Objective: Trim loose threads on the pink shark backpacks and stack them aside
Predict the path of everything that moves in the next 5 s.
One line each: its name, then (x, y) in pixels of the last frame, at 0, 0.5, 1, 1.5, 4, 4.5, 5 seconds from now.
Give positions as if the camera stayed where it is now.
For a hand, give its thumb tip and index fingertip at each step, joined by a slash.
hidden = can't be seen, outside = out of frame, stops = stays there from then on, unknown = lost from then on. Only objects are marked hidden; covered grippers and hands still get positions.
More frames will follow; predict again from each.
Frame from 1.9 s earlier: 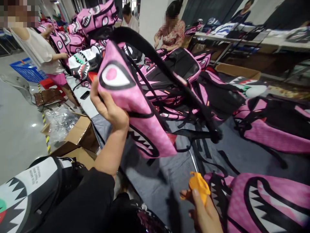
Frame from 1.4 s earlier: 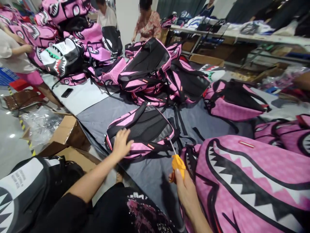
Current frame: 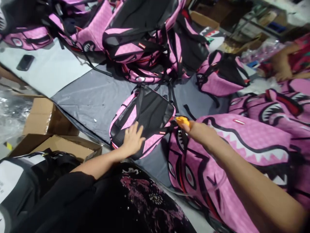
pink shark backpack: (142, 122) (144, 123) (146, 124) (148, 120) (158, 113) (175, 130) (158, 127)
yellow air blow gun: (182, 122) (167, 147) (154, 170) (154, 152) (157, 159) hidden hidden
left hand: (145, 141)/(144, 129) (142, 136)/(143, 134) (124, 122)/(124, 122) (122, 122)/(125, 125) (141, 131)/(151, 125) (181, 135)/(178, 136) (168, 122)/(165, 124)

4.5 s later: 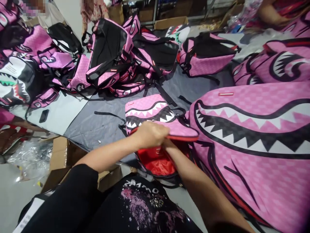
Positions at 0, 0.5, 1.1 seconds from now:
pink shark backpack: (154, 129) (141, 132) (134, 133)
left hand: (159, 132)/(159, 134) (146, 124)/(147, 127) (138, 117)/(138, 121)

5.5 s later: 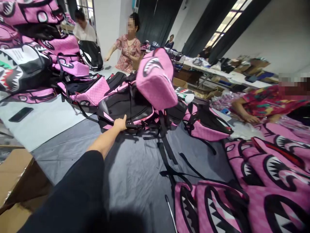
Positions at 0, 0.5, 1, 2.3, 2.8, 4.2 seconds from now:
pink shark backpack: (127, 109) (126, 220) outside (123, 207) (129, 195) (132, 192)
yellow air blow gun: hidden outside outside (144, 195) (146, 194) (149, 202)
left hand: (128, 130)/(126, 118) outside/(141, 205) (60, 176)/(82, 189) (110, 166)/(127, 188) (125, 180)/(127, 181) (130, 179)/(128, 181)

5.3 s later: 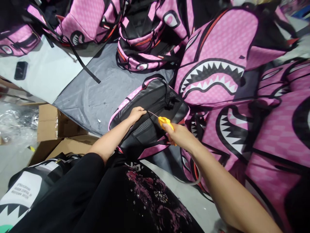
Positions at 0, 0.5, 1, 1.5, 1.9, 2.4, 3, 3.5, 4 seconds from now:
yellow air blow gun: (165, 122) (165, 124) (167, 123) (162, 149) (203, 150) (199, 151) (160, 176) (153, 157) (160, 163)
left hand: (146, 112)/(145, 113) (144, 114)/(145, 111) (142, 116)/(144, 115) (140, 124)/(139, 119) (144, 160)/(152, 148) (147, 137)/(146, 136) (118, 125)/(118, 124) (125, 123)/(129, 125) (117, 122)/(130, 125)
right hand: (163, 123)/(165, 132) (163, 126)/(163, 133) (162, 126)/(162, 133) (168, 143)/(167, 148) (197, 153)/(193, 160) (192, 158)/(186, 164) (159, 180)/(162, 180) (151, 157)/(157, 155) (157, 163)/(161, 159)

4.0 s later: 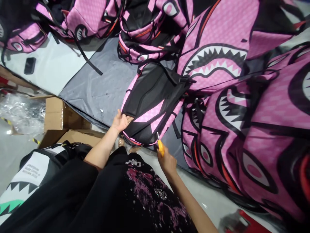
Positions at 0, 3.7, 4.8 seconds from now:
pink shark backpack: (153, 105) (140, 115) (143, 112)
yellow air blow gun: (160, 148) hidden (181, 142)
left hand: (119, 108)/(131, 110) (145, 103)/(144, 105) (148, 107)/(146, 108)

